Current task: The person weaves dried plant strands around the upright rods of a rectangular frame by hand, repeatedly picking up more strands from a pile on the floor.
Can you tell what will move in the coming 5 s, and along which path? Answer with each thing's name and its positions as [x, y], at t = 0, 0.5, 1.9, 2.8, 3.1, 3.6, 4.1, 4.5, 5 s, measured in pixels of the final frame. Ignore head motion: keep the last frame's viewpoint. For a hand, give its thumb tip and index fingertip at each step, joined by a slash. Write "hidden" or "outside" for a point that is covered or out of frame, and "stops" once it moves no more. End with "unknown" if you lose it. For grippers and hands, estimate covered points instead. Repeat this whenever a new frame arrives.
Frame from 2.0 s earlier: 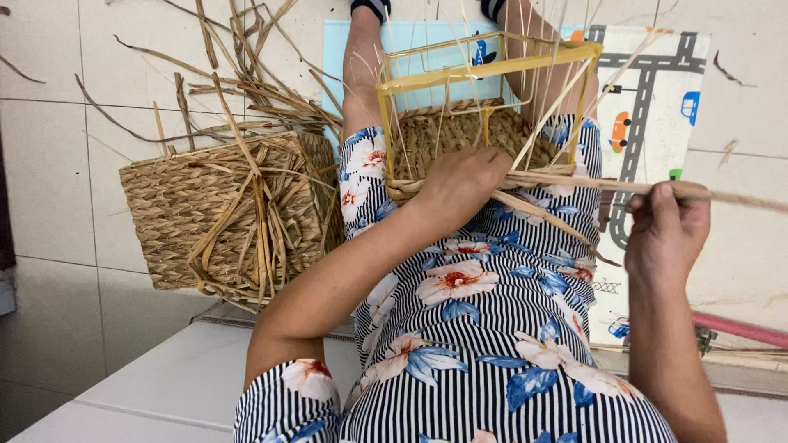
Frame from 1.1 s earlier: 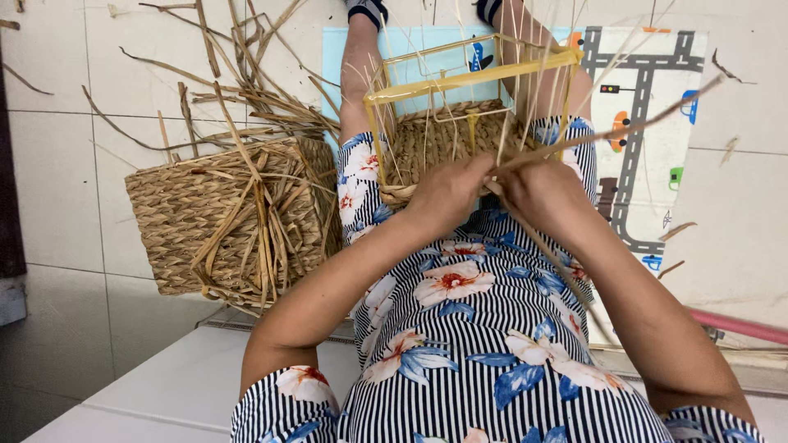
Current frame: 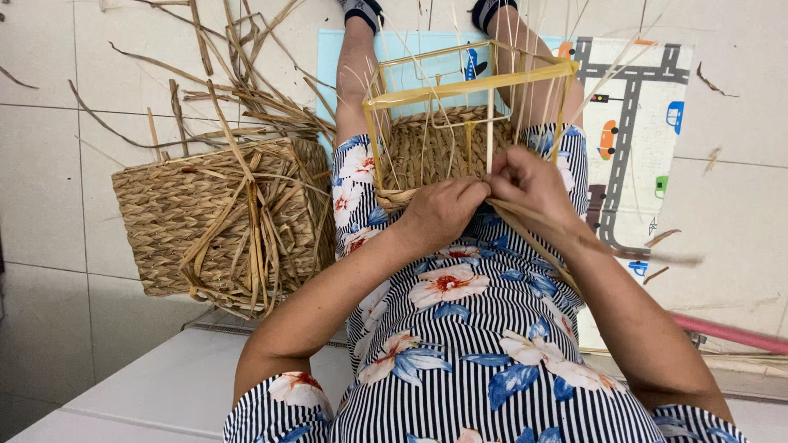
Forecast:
partly woven basket with yellow rectangular frame: [465, 133] [469, 126] [488, 114] [483, 111] [481, 108] [475, 108] [482, 108] [483, 108] [472, 112]
left hand: [475, 199]/[480, 190] [481, 182]/[486, 176] [253, 212]/[250, 210] [285, 192]/[292, 190] [326, 211]/[320, 200] [338, 213]/[337, 210] [356, 233]/[353, 223] [362, 230]/[361, 216] [344, 218]/[332, 214]
right hand: [489, 181]/[498, 181] [539, 190]/[538, 173] [594, 184]/[609, 179] [583, 188]/[594, 183] [584, 188]/[592, 181] [574, 185]/[582, 178] [567, 172]/[573, 167] [564, 179]/[572, 172] [553, 185]/[559, 179]

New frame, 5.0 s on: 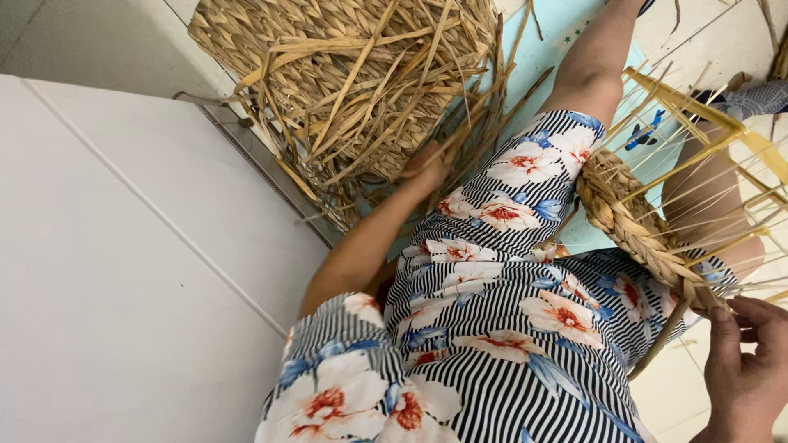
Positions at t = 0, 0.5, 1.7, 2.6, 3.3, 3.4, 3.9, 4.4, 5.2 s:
partly woven basket with yellow rectangular frame: [677, 197] [669, 204] [669, 204] [669, 204] [655, 204] [651, 202] [657, 200] stops
long dried plant strand: [465, 129] [528, 123] [720, 376] outside outside outside [776, 370] [762, 405] [738, 380]
left hand: [450, 166]/[439, 151] [523, 155]/[505, 97] [684, 330]/[678, 320] [676, 317]/[667, 313] [679, 296]/[690, 293] [678, 281]/[678, 285] [697, 285]/[709, 284] [699, 284]/[698, 276] [705, 282]/[696, 271]
right hand: [718, 319]/[730, 320] [650, 307]/[655, 296] [687, 351]/[709, 333] [707, 335]/[724, 328] [687, 286]/[694, 282] [684, 292]/[699, 287] [680, 334]/[686, 330] [737, 298]/[732, 292] [726, 332]/[742, 336]

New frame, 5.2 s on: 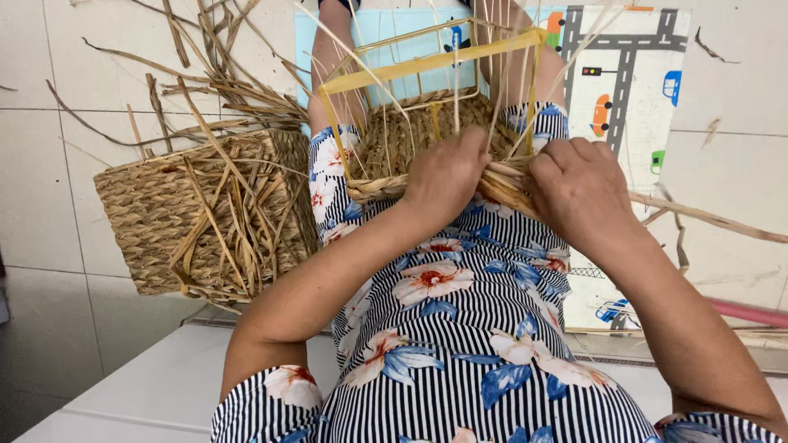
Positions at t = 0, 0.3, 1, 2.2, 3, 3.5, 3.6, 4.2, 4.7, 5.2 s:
long dried plant strand: [579, 207] [582, 211] [649, 144] [565, 219] [578, 187] [543, 204] [540, 211] [558, 218] stops
left hand: [486, 156]/[474, 154] [490, 160]/[493, 160] [496, 176]/[487, 169] [508, 154]/[499, 158] [516, 161]/[509, 160] [509, 161]/[510, 149] [504, 164]/[505, 154] [512, 154]/[514, 160] [509, 154]/[508, 153] [549, 147]/[546, 149]
right hand: [529, 180]/[538, 174] [528, 207]/[546, 202] [501, 149]/[505, 151] [526, 174]/[531, 192] [544, 135]/[550, 123] [541, 151]/[533, 150] [522, 144]/[523, 138] [526, 132]/[522, 128] [525, 129]/[530, 137] [616, 141]/[585, 155]

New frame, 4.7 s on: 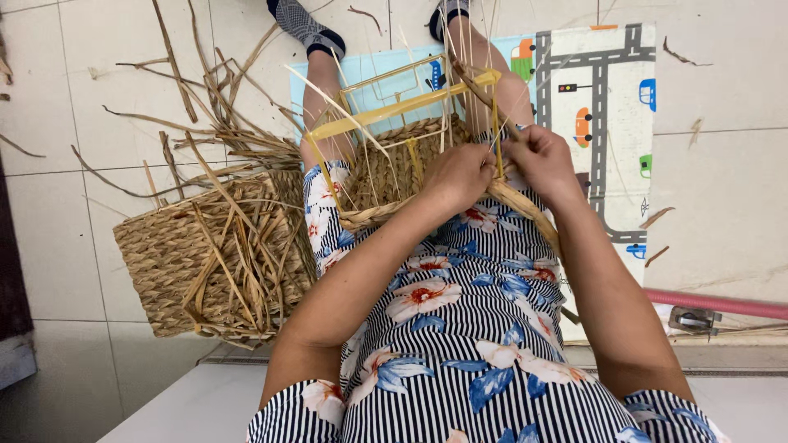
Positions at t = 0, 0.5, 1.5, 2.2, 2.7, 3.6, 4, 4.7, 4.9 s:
partly woven basket with yellow rectangular frame: [406, 148] [406, 145] [399, 141] [469, 146] [453, 132] [465, 127] [461, 135] [464, 126] [463, 126]
long dried plant strand: [542, 224] [544, 229] [593, 124] [522, 248] [504, 188] [543, 191] [506, 176] [500, 202] [483, 187]
left hand: [490, 169]/[489, 168] [526, 159]/[524, 161] [433, 187]/[429, 178] [349, 221]/[354, 218] [359, 201]/[351, 195] [378, 191]/[373, 187] [372, 194]/[374, 190] [379, 183]/[381, 174] [396, 184]/[393, 183]
right hand: [505, 143]/[511, 150] [593, 147]/[564, 163] [518, 199]/[503, 190] [622, 124]/[598, 129] [583, 113]/[583, 97] [393, 212]/[390, 213] [417, 189]/[424, 176] [434, 239]/[415, 208] [446, 173]/[438, 159]

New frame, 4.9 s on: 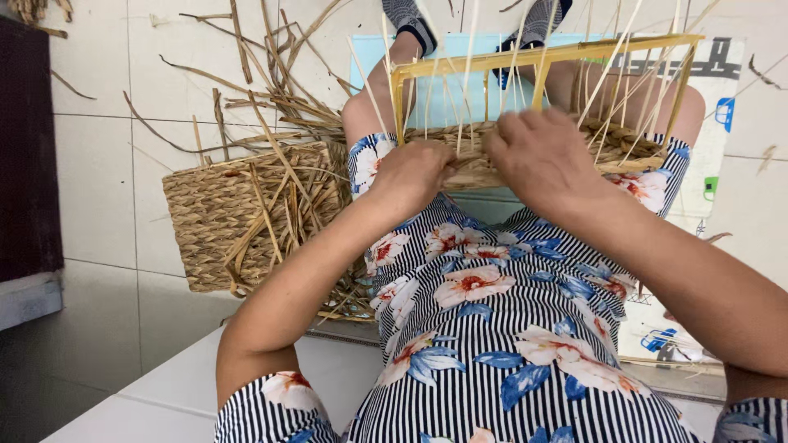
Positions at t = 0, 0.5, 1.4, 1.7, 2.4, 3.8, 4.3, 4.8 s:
long dried plant strand: [542, 187] [520, 209] [543, 241] [532, 233] [608, 122] [599, 206] [598, 184] [636, 214]
left hand: [450, 172]/[446, 170] [442, 173]/[443, 168] [448, 162]/[457, 135] [452, 171]/[461, 162] [474, 172]/[468, 167] [449, 187]/[451, 174] [460, 175]/[462, 168] [460, 173]/[452, 172]
right hand: [506, 167]/[500, 151] [470, 188]/[474, 188] [494, 182]/[506, 176] [489, 230]/[504, 213] [499, 182]/[509, 181] [487, 179]/[471, 159] [513, 209]/[488, 202] [516, 209]/[527, 203]

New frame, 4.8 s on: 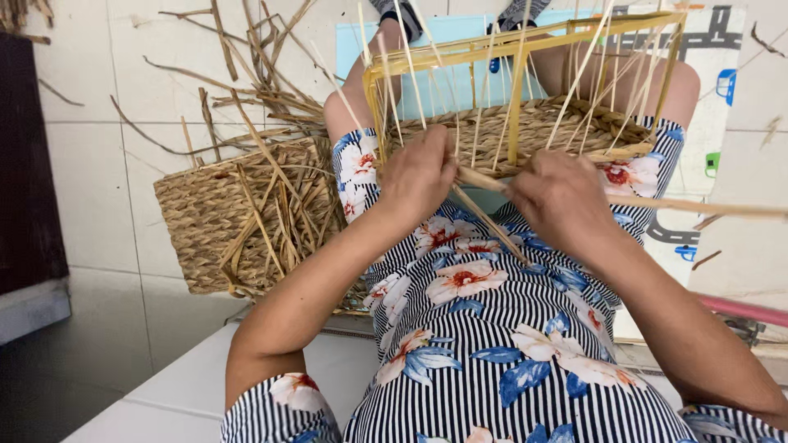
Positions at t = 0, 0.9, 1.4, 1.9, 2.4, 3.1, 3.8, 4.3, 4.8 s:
partly woven basket with yellow rectangular frame: [515, 103] [511, 106] [504, 114] [489, 116] [521, 105] [492, 109] stops
long dried plant strand: [628, 201] [596, 194] [533, 207] [525, 206] [553, 215] [553, 215] [553, 215] [553, 215] hidden
wide dried plant strand: hidden hidden hidden hidden [234, 236] [161, 216] [505, 161] [544, 181] [615, 207]
left hand: [449, 166]/[441, 166] [469, 168]/[461, 170] [455, 172]/[459, 167] [448, 169]/[442, 157] [248, 235]/[248, 233] [186, 209]/[192, 213] [336, 192]/[339, 180] [411, 176]/[415, 168] [486, 200]/[489, 193]
right hand: [508, 201]/[518, 194] [483, 154]/[479, 146] [519, 161]/[520, 149] [532, 168]/[562, 180] [643, 162]/[639, 171] [584, 169]/[586, 167] [644, 186]/[639, 179] [655, 202]/[649, 187] [498, 214]/[501, 184]

